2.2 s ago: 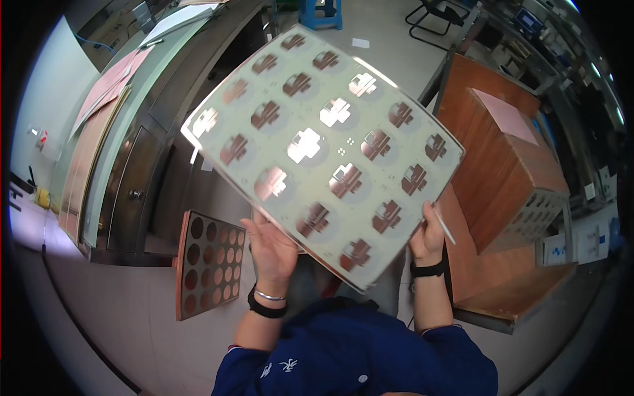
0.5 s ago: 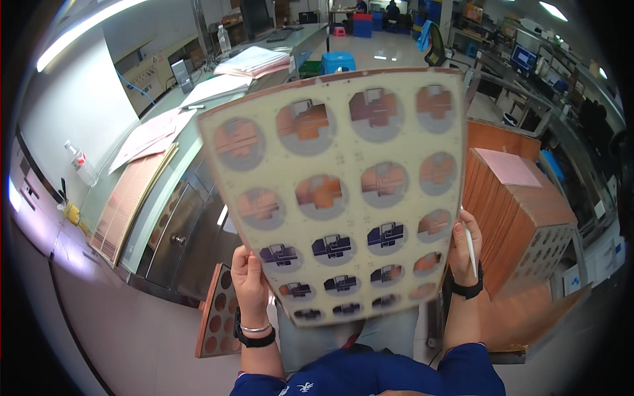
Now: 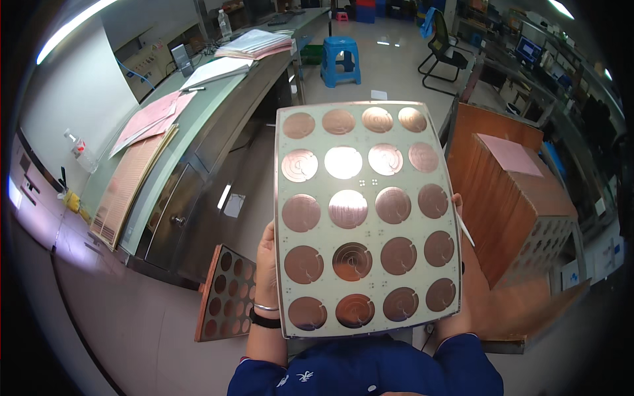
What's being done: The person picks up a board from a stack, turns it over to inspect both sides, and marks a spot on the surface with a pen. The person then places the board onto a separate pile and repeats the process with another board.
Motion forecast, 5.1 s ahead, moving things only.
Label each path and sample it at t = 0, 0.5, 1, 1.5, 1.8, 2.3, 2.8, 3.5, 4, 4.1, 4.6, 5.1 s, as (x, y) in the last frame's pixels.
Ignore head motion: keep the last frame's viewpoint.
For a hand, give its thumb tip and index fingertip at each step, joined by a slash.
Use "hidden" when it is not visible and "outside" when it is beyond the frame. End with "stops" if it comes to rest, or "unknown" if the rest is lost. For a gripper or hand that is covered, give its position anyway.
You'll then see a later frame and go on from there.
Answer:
green circuit board with copper circles: (367, 213) (359, 215) (352, 202) (342, 187) (337, 191) (338, 195) (348, 174) (373, 207) (380, 185) (385, 193) (575, 224) (554, 272)
white pen: (465, 230) (464, 237) (453, 247) (454, 255) (452, 254) (464, 241) (478, 224) (467, 235) (429, 281) (431, 287) (525, 309) (523, 289)
left hand: (285, 234)/(286, 216) (275, 240)/(280, 225) (269, 243)/(272, 227) (269, 245)/(268, 227) (269, 246)/(268, 228) (271, 243)/(273, 227) (262, 231)/(264, 225) (281, 235)/(288, 221) (275, 230)/(275, 214) (274, 231)/(275, 213) (284, 247)/(291, 237) (267, 248)/(272, 240)
right hand: (438, 195)/(433, 179) (446, 220)/(438, 201) (441, 244)/(439, 224) (438, 252)/(441, 235) (437, 252)/(442, 234) (453, 230)/(443, 219) (466, 198)/(463, 184) (458, 208)/(440, 190) (408, 267)/(397, 252) (410, 269)/(403, 255) (541, 281)/(547, 273) (532, 283)/(529, 286)

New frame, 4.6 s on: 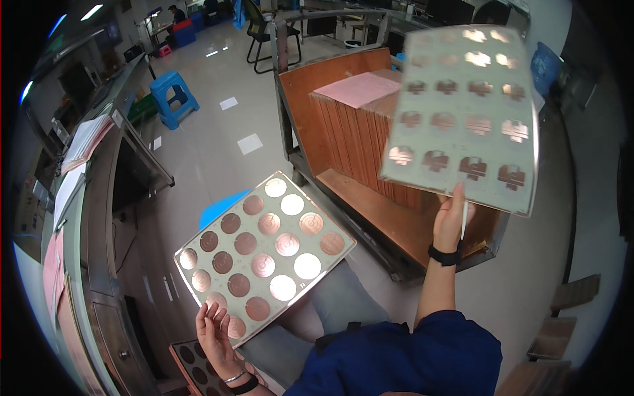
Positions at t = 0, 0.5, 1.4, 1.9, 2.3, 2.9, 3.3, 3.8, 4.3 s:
green circuit board with copper circles: (464, 117) (473, 165) (435, 154) stops
green circuit board with copper circles: (262, 255) (262, 255) (254, 260) (245, 262) (243, 257) (253, 272) (249, 279) (212, 245) (233, 262)
white pen: (464, 220) (451, 194) (325, 231) (327, 229) (360, 199) (369, 201) (376, 203) (345, 240) (368, 222)
left hand: (205, 319)/(204, 305) (196, 327)/(196, 316) (206, 312)/(204, 307) (198, 312)/(195, 305) (186, 323)/(187, 314) (183, 318)/(171, 307) (192, 337)/(191, 319) (199, 309)/(188, 292) (192, 314)/(192, 296)
right hand: (462, 186)/(463, 174) (457, 184)/(455, 187) (320, 223)/(317, 207) (321, 224)/(317, 209) (342, 191)/(335, 186) (356, 178)/(332, 180) (345, 200)/(324, 208) (316, 234)/(304, 223) (337, 215)/(324, 209)

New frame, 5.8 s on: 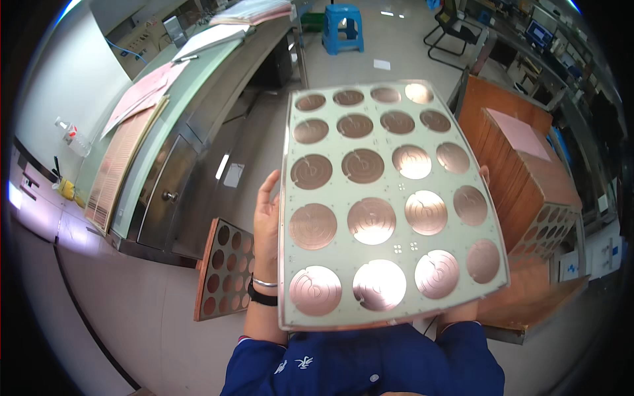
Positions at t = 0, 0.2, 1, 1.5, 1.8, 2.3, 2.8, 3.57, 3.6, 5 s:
green circuit board with copper circles: (386, 198) (386, 191) (377, 174) (374, 164) (374, 160) (350, 149) (457, 142) (555, 267) (553, 266) (539, 235)
white pen: hidden (488, 214) (481, 211) (478, 213) (486, 215) (436, 254) (486, 261) (524, 279) (523, 279) (435, 235)
left hand: (286, 196)/(282, 175) (280, 199)/(295, 182) (281, 208)/(283, 189) (284, 213)/(284, 193) (284, 210)/(284, 190) (283, 206)/(278, 185) (282, 208)/(283, 191) (255, 219)/(259, 211) (254, 220)/(258, 212) (276, 216)/(275, 214)
right hand: (475, 180)/(470, 167) (468, 187)/(463, 175) (466, 195)/(467, 177) (462, 203)/(468, 185) (483, 201)/(475, 177) (420, 240)/(412, 229) (481, 235)/(475, 221) (535, 275)/(530, 277) (533, 275)/(530, 277) (434, 226)/(436, 210)

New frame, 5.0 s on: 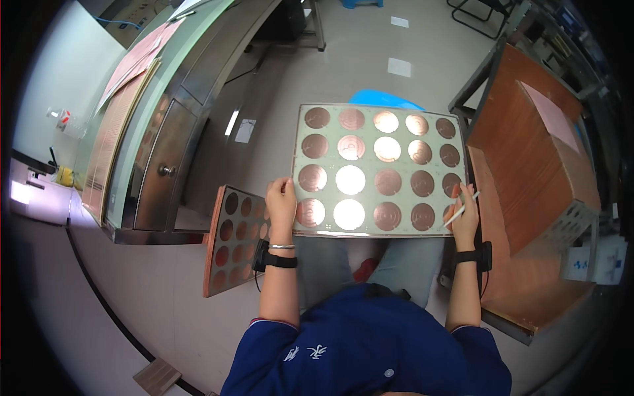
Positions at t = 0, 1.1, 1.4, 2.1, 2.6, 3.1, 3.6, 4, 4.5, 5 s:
green circuit board with copper circles: (376, 170) (394, 169) (376, 113) (363, 153) (365, 155) (350, 155) (352, 175) stops
white pen: (460, 211) (517, 226) (484, 228) (503, 239) (503, 242) (508, 226) (397, 244) (389, 247) stops
left hand: (289, 181)/(288, 179) (245, 187)/(261, 172) (307, 199)/(324, 176) (290, 196)/(296, 177) (286, 194)/(292, 178) (288, 193)/(293, 180) (294, 197)/(300, 188) (286, 196)/(292, 212) (289, 197)/(295, 216) (290, 198)/(298, 214)
right hand: (460, 201)/(463, 184) (506, 198)/(496, 186) (477, 198)/(468, 180) (490, 206)/(481, 204) (490, 212)/(483, 211) (513, 210)/(512, 188) (379, 243)/(378, 234) (372, 246)/(371, 238) stops

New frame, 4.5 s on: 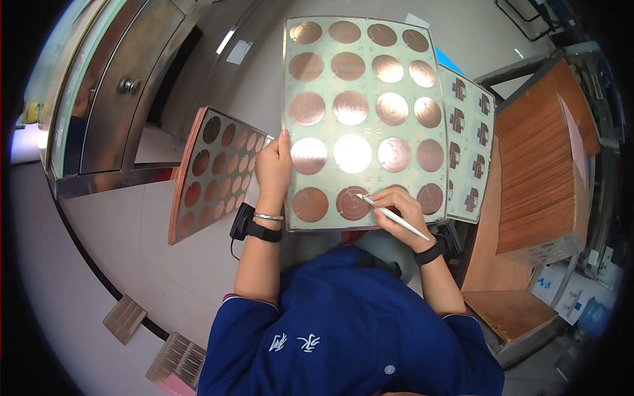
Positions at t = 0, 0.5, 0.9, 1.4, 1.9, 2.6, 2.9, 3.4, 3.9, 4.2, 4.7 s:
green circuit board with copper circles: (365, 124) (365, 123) (366, 124) (366, 123) (365, 124) (366, 124) (361, 122) (365, 122) (371, 104) (383, 115) (402, 131)
white pen: (393, 217) (392, 217) (396, 216) (393, 216) (394, 215) (394, 218) (452, 194) (465, 213) (473, 187) (485, 183) (496, 200)
left hand: (285, 132)/(287, 155) (286, 133)/(290, 153) (286, 132)/(289, 154) (285, 132)/(290, 152) (285, 132)/(289, 151) (285, 132)/(286, 152) (281, 132)/(282, 157) (280, 126)/(286, 127) (268, 126)/(280, 120) (271, 127)/(281, 121) (293, 136)/(301, 131)
right hand: (379, 210)/(379, 205) (375, 209)/(378, 204) (376, 209)/(380, 204) (375, 208)/(378, 203) (374, 208)/(376, 202) (375, 210)/(375, 203) (438, 183)/(436, 175) (466, 193)/(464, 180) (470, 169)/(471, 152) (476, 162)/(472, 144) (489, 176)/(484, 159)

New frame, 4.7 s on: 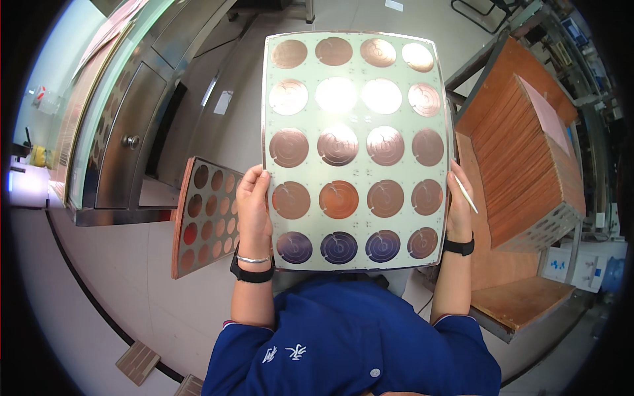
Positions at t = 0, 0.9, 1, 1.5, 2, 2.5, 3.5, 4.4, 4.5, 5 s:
green circuit board with copper circles: (356, 151) (370, 141) (368, 140) (368, 136) (367, 134) (380, 104) (391, 158) (394, 162) (392, 161) (378, 148)
white pen: (465, 193) (477, 205) (478, 205) (480, 209) (481, 212) (517, 167) (494, 184) stops
left hand: (265, 172)/(271, 167) (262, 174)/(268, 176) (258, 170)/(265, 178) (250, 168)/(260, 184) (250, 166)/(259, 174) (239, 134)/(238, 124) (272, 152)/(282, 136) (274, 154)/(285, 140) (273, 155)/(284, 140) (265, 160)/(274, 141)
right hand: (451, 173)/(444, 158) (468, 174)/(458, 178) (469, 174)/(458, 178) (472, 181)/(460, 179) (473, 185)/(461, 181) (513, 151)/(514, 143) (487, 150)/(466, 134) (493, 162)/(481, 134) (486, 148)/(472, 122) (485, 159)/(479, 133)

